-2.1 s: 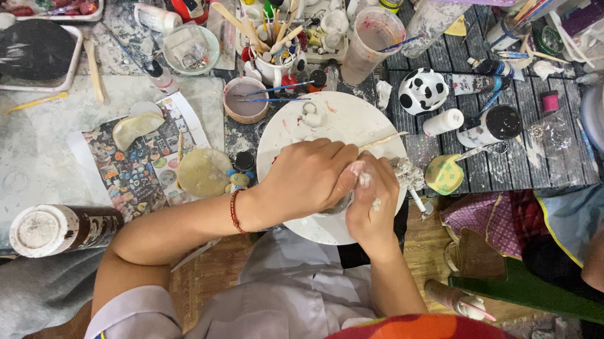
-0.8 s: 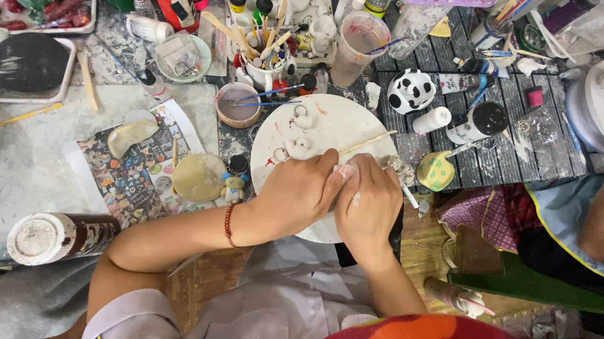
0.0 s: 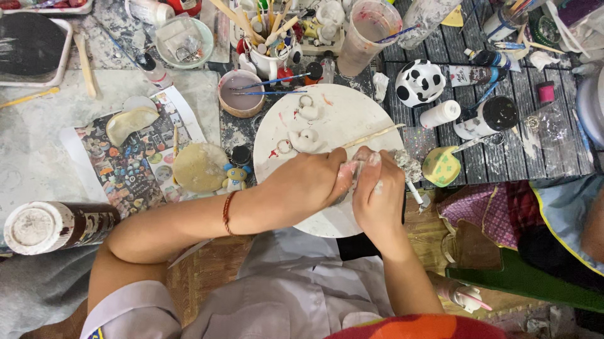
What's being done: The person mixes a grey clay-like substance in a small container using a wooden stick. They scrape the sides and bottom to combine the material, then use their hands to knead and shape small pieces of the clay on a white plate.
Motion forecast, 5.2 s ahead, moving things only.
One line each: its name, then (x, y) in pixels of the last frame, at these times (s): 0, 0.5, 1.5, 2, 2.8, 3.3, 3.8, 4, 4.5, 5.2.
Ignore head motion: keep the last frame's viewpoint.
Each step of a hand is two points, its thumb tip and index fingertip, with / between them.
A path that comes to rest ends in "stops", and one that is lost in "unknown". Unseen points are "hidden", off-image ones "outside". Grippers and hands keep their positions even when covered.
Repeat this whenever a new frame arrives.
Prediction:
small lump of pale grey clay: (359, 169) (328, 171) (363, 168) (365, 165) hidden hidden hidden hidden hidden (361, 167)
left hand: (351, 170)/(335, 170) (328, 183)/(315, 164) (361, 177)/(346, 156) (363, 168)/(354, 155) (354, 159)/(352, 148) (354, 154)/(347, 157) (358, 141)/(351, 146) (357, 137)/(354, 140) (364, 159)/(349, 161) (370, 188)/(352, 153)
right hand: (368, 153)/(354, 169) (342, 170)/(343, 165) (369, 166)/(367, 162) (376, 161)/(362, 161) (366, 145)/(355, 159) (364, 148)/(359, 162) (366, 136)/(360, 145) (366, 132)/(362, 145) (365, 156)/(365, 161) (368, 166)/(367, 162)

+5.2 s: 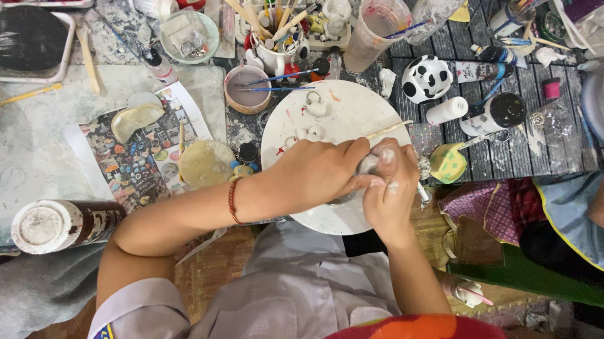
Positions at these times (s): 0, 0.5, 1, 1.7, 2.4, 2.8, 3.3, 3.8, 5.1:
small lump of pale grey clay: (367, 165) hidden hidden hidden (332, 155) (352, 172) (372, 171) (364, 168) (353, 174)
left hand: (376, 185)/(358, 150) (369, 164)/(361, 155) (361, 134)/(360, 137) (350, 154)/(329, 152) (331, 173)/(322, 150) (360, 166)/(343, 141) (373, 172)/(364, 155) (363, 165)/(351, 152) (348, 189)/(343, 169)
right hand: (374, 164)/(373, 159) (381, 153)/(373, 169) (377, 133)/(363, 149) (349, 170)/(355, 157) (326, 188)/(337, 168) (351, 173)/(358, 162) (370, 170)/(371, 156) (358, 173)/(359, 164) (366, 179)/(367, 169)

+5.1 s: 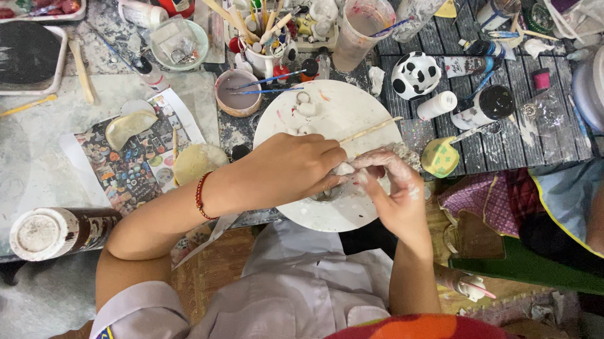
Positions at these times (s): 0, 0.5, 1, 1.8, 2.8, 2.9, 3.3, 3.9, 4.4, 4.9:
small lump of pale grey clay: (343, 169) (357, 167) (352, 144) (348, 161) hidden hidden hidden hidden hidden hidden
left hand: (339, 185)/(333, 165) (355, 183)/(349, 165) (345, 141)/(340, 142) (351, 145)/(338, 153) (355, 137)/(353, 146) (353, 135)/(353, 147) (350, 137)/(339, 147) (312, 170)/(317, 151) (324, 92)/(333, 86) outside
right hand: (357, 175)/(358, 165) (369, 167)/(367, 164) (353, 138)/(351, 143) (345, 155)/(348, 155) (358, 142)/(361, 144) (356, 141)/(362, 143) (347, 146)/(349, 140) (340, 181)/(343, 168) (372, 60)/(369, 54) outside

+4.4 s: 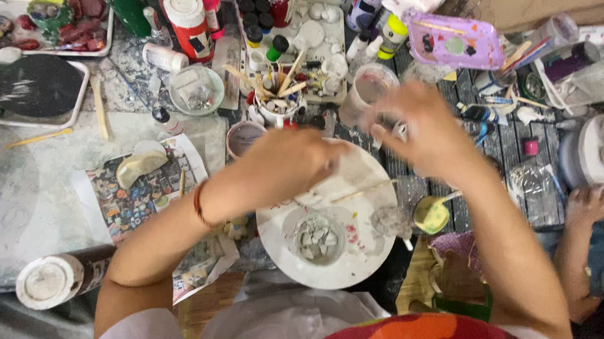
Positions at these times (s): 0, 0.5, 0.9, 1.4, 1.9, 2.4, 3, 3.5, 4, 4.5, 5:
whitish clay pieces: hidden hidden hidden (315, 22) (357, 194) (343, 245) (339, 249) (332, 246) (363, 236) (370, 248) (375, 250)
left hand: (330, 165)/(339, 158) (335, 13)/outside (324, 24)/(314, 12) (336, 30)/outside (352, 207)/(353, 193) (324, 238)/(321, 224) (321, 249)/(327, 230) (326, 262)/(322, 240) (357, 252)/(338, 245) (371, 247)/(349, 232) (386, 238)/(384, 237)
right hand: (376, 134)/(374, 128) (334, 44)/(334, 40) (337, 45)/(338, 40) (355, 36)/(353, 28) (374, 202)/(366, 195) (351, 246)/(346, 232) (350, 259)/(351, 249) (360, 253)/(373, 239) (375, 240)/(382, 237) (367, 244)/(381, 232) (373, 240)/(378, 229)

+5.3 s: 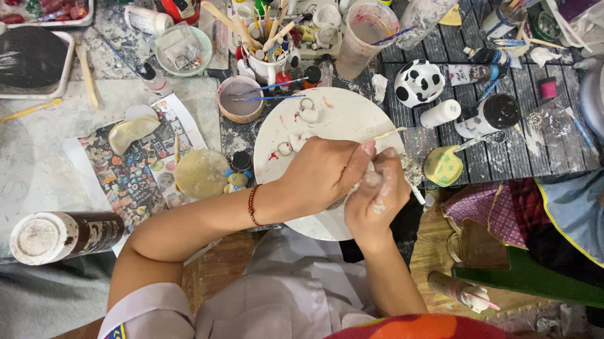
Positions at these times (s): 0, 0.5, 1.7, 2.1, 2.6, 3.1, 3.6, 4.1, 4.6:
whitish clay pieces: (370, 175) (360, 167) hidden hidden hidden hidden hidden hidden hidden
left hand: (370, 151)/(359, 164) (368, 149)/(367, 149) (358, 172)/(345, 169) (341, 169)/(336, 177) (337, 162)/(329, 166) (336, 168)/(335, 169) (345, 178)/(336, 171) (346, 165)/(344, 178) (336, 160)/(336, 170)
right hand: (373, 171)/(371, 162) (374, 161)/(358, 167) (361, 167)/(359, 168) (353, 172)/(346, 183) (350, 163)/(344, 162) (336, 178)/(334, 169) (357, 161)/(340, 176) (357, 172)/(348, 172) (351, 163)/(341, 170)

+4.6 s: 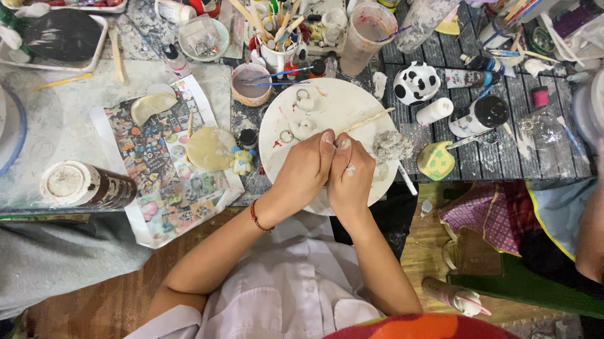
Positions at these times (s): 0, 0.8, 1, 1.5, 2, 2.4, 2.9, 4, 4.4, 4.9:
left hand: (330, 135)/(331, 149) (338, 135)/(334, 144) (339, 140)/(336, 141) (329, 136)/(328, 146) (334, 147)/(324, 139) (330, 132)/(327, 149) (331, 132)/(329, 157) (335, 130)/(333, 135) (328, 148)/(320, 137) (315, 153)/(309, 143)
right hand: (344, 138)/(335, 149) (343, 147)/(338, 150) (347, 145)/(343, 144) (334, 158)/(333, 133) (338, 150)/(341, 141) (336, 144)/(340, 149) (333, 140)/(341, 144) (348, 127)/(337, 144) (334, 151)/(339, 147) (336, 162)/(337, 152)

